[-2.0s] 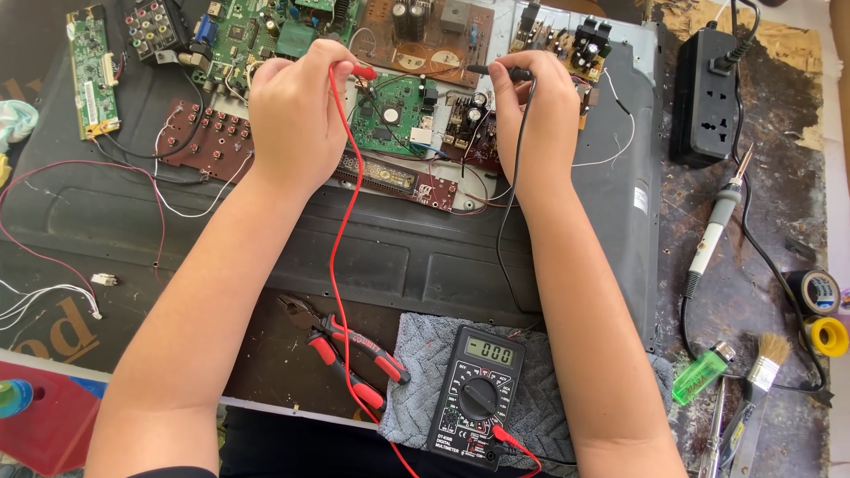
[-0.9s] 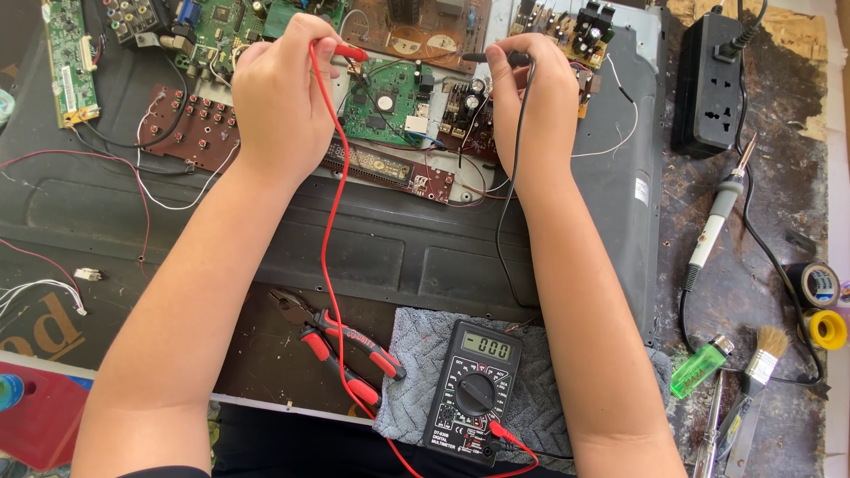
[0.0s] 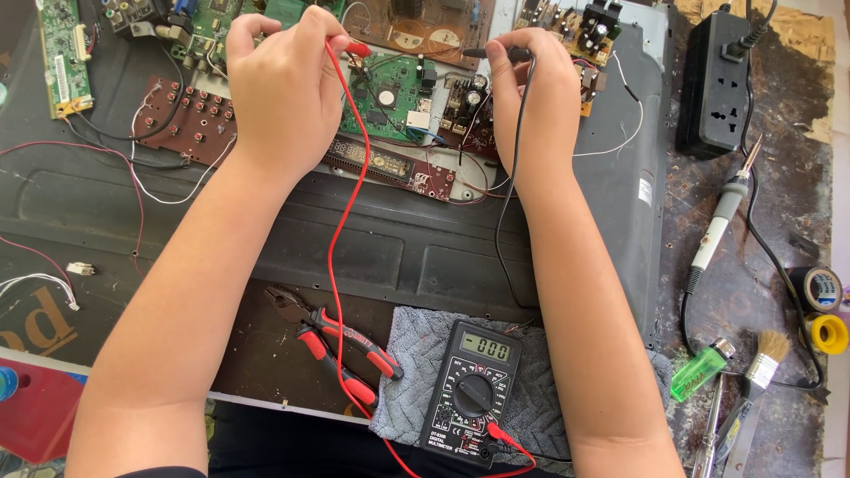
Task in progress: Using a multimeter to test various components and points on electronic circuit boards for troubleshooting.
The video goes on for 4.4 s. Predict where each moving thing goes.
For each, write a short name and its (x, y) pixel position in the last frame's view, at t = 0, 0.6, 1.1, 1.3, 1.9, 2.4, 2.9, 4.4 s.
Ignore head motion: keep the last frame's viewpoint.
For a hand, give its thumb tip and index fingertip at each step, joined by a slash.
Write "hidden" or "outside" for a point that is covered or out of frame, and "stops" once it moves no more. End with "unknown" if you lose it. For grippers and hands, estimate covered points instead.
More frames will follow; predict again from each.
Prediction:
red multimeter probe: (352, 46) (271, 8) (273, 15) (269, 21) (260, 26) (268, 30) stops
left hand: (327, 30)/(338, 45) outside outside/(251, 6) outside/(251, 12) outside/(250, 13) (218, 14)/(261, 27) (222, 21)/(261, 29) (222, 24)/(266, 35)
right hand: (496, 45)/(494, 53) (497, 43)/(496, 52) (501, 43)/(497, 49) (501, 43)/(497, 49) (501, 42)/(498, 49) (502, 42)/(496, 48) (504, 34)/(500, 44) (510, 32)/(503, 41)

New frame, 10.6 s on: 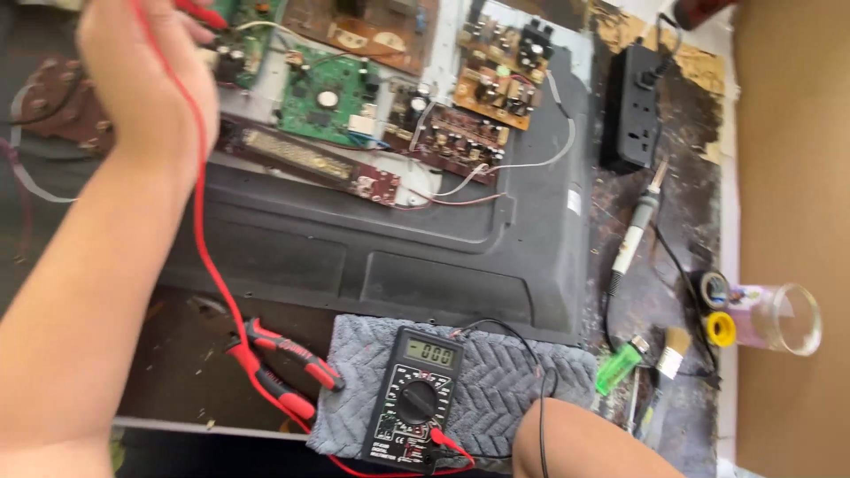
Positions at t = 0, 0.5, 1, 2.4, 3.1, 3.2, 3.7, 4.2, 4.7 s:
red multimeter probe: (197, 12) (178, 3) outside outside outside stops
black multimeter probe: hidden hidden (372, 55) outside outside (329, 2) stops
left hand: outside/(196, 16) outside outside outside outside outside outside stops

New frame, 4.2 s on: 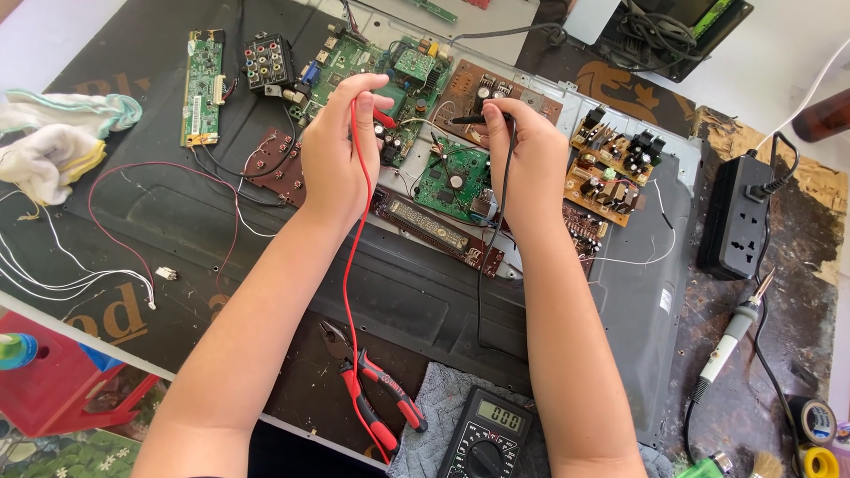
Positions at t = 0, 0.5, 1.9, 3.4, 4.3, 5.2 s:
left hand: (366, 98)/(389, 86) (368, 99)/(390, 84) (359, 95)/(384, 83) (353, 96)/(380, 82) (349, 96)/(377, 87) (343, 95)/(371, 86)

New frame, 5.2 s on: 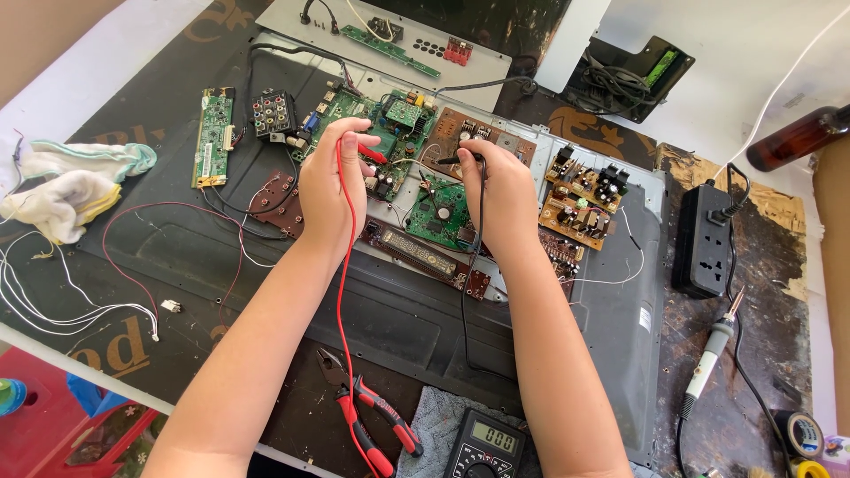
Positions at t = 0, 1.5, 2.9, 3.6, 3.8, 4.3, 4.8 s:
red multimeter probe: (369, 154) (367, 154) (338, 144) (341, 144) (344, 146) (326, 135) (330, 140)
black multimeter probe: (458, 159) (457, 159) (499, 145) (493, 147) (494, 146) (498, 139) (491, 137)
left hand: (347, 137)/(370, 130) (345, 137)/(369, 130) (322, 127)/(341, 121) (330, 127)/(347, 122) (333, 129)/(351, 123) (308, 126)/(329, 121) (311, 126)/(333, 132)
right hand: (465, 149)/(461, 143) (462, 148)/(458, 142) (513, 125)/(508, 123) (500, 132)/(492, 130) (500, 130)/(490, 127) (512, 124)/(499, 120) (506, 122)/(494, 116)

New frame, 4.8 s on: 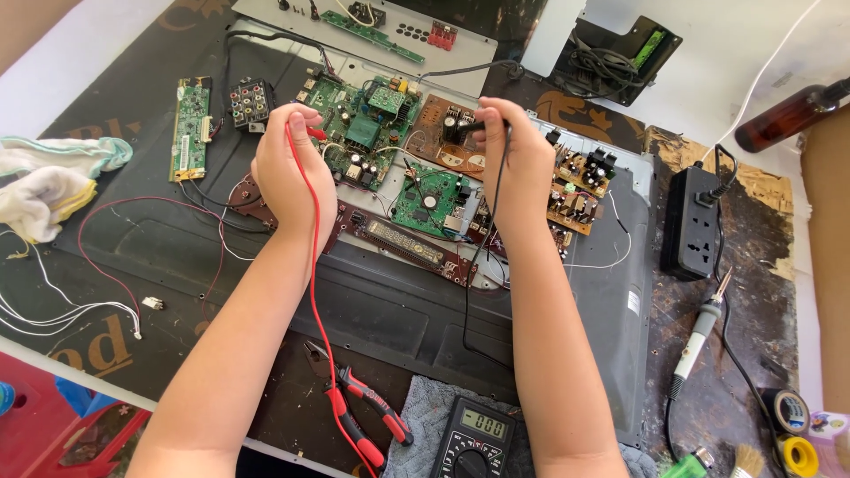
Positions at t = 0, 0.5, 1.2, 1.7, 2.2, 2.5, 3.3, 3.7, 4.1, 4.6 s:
red multimeter probe: (312, 131) (307, 137) (304, 141) (296, 143) (299, 142) (301, 142) (307, 149) (310, 145) (309, 145) (296, 145)
black multimeter probe: (479, 126) (592, 144) (631, 170) (618, 179) (614, 179) (615, 182) hidden hidden hidden (616, 139)
left hand: (292, 117)/(316, 123) (283, 120)/(311, 118) (276, 123)/(305, 117) (265, 123)/(295, 119) (261, 124)/(294, 119) (264, 124)/(294, 119) (272, 122)/(300, 117) (277, 121)/(305, 122) (274, 121)/(304, 122) (255, 124)/(284, 118)
right hand: (495, 110)/(482, 103) (642, 106)/(613, 110) (690, 130)/(662, 132) (666, 136)/(637, 141) (661, 135)/(633, 141) (660, 137)/(633, 141) (658, 138)/(631, 142) (657, 139)/(631, 143) (655, 139)/(630, 143) (687, 109)/(662, 102)

